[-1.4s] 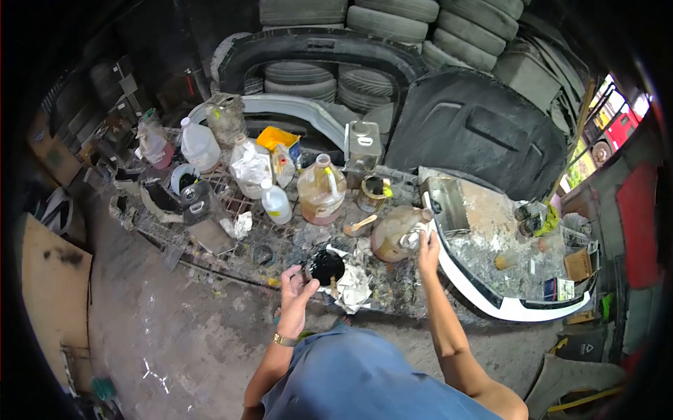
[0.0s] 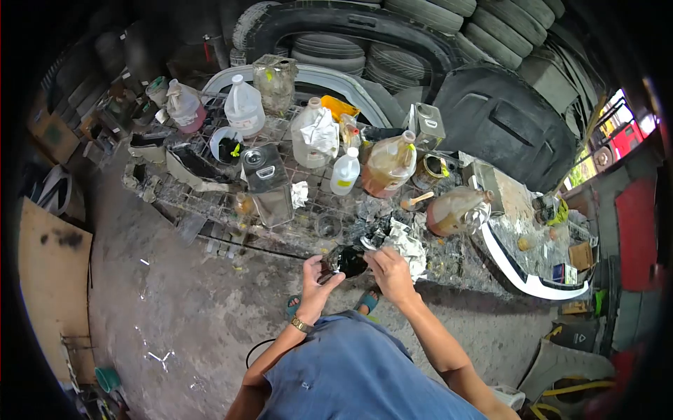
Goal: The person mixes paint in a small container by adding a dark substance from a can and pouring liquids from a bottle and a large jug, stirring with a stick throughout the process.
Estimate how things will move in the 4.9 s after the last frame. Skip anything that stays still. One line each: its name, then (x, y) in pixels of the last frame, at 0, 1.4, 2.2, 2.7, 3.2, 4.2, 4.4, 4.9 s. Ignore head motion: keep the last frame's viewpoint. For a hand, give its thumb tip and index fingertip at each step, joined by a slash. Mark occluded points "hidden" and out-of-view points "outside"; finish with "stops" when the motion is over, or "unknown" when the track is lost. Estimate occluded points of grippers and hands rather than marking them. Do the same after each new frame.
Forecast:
small cup of black paint: (346, 261) (317, 260) (316, 254) (328, 243) (314, 251) (375, 235) (392, 234) (426, 233)
large jug of amber liquid with a rag on its handle: (456, 212) (456, 212) (456, 212) (463, 211) (457, 209) (574, 225) (566, 204) (526, 196)
wooden stirring stick: (365, 258) (319, 261) hidden hidden hidden (375, 255) (388, 254) (419, 251)
left hand: (344, 274)/(323, 255) (309, 273)/(295, 254) (304, 264)/(300, 250) (319, 259)/(313, 238) (312, 270)/(300, 250) (368, 244)/(357, 222) (390, 243)/(369, 229) (433, 242)/(401, 232)
right hand: (364, 261)/(367, 258) (333, 262)/(335, 259) (320, 284)/(326, 274) (479, 222)/(490, 223) (474, 213)/(482, 206) (602, 204)/(599, 203) (586, 191)/(585, 190) (539, 194)/(540, 195)

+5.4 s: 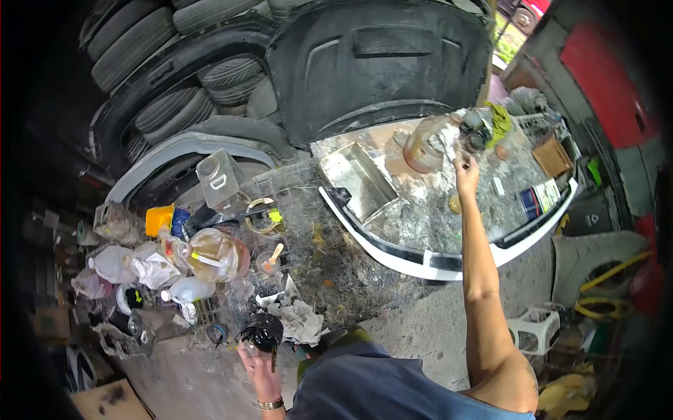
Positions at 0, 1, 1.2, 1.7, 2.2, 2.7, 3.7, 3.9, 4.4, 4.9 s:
small cup of black paint: (262, 333) (325, 400) outside outside outside (431, 416) (455, 368) (457, 364) (474, 371) (420, 401)
wooden stirring stick: (273, 359) hidden hidden hidden hidden hidden (452, 377) (455, 371) (471, 381) hidden
left hand: (257, 357)/(240, 337) (312, 411)/(312, 392) outside/(348, 419) outside outside outside/(424, 410) (455, 370)/(451, 357) (457, 366)/(453, 353) (474, 374)/(468, 359) (404, 413)/(397, 396)
right hand: (455, 158)/(464, 153) (381, 401)/(380, 402) (397, 413)/(396, 411) outside outside (411, 411)/(410, 411) (395, 381)/(395, 377) (407, 375)/(406, 372) (414, 379)/(414, 375) (464, 390)/(464, 387)

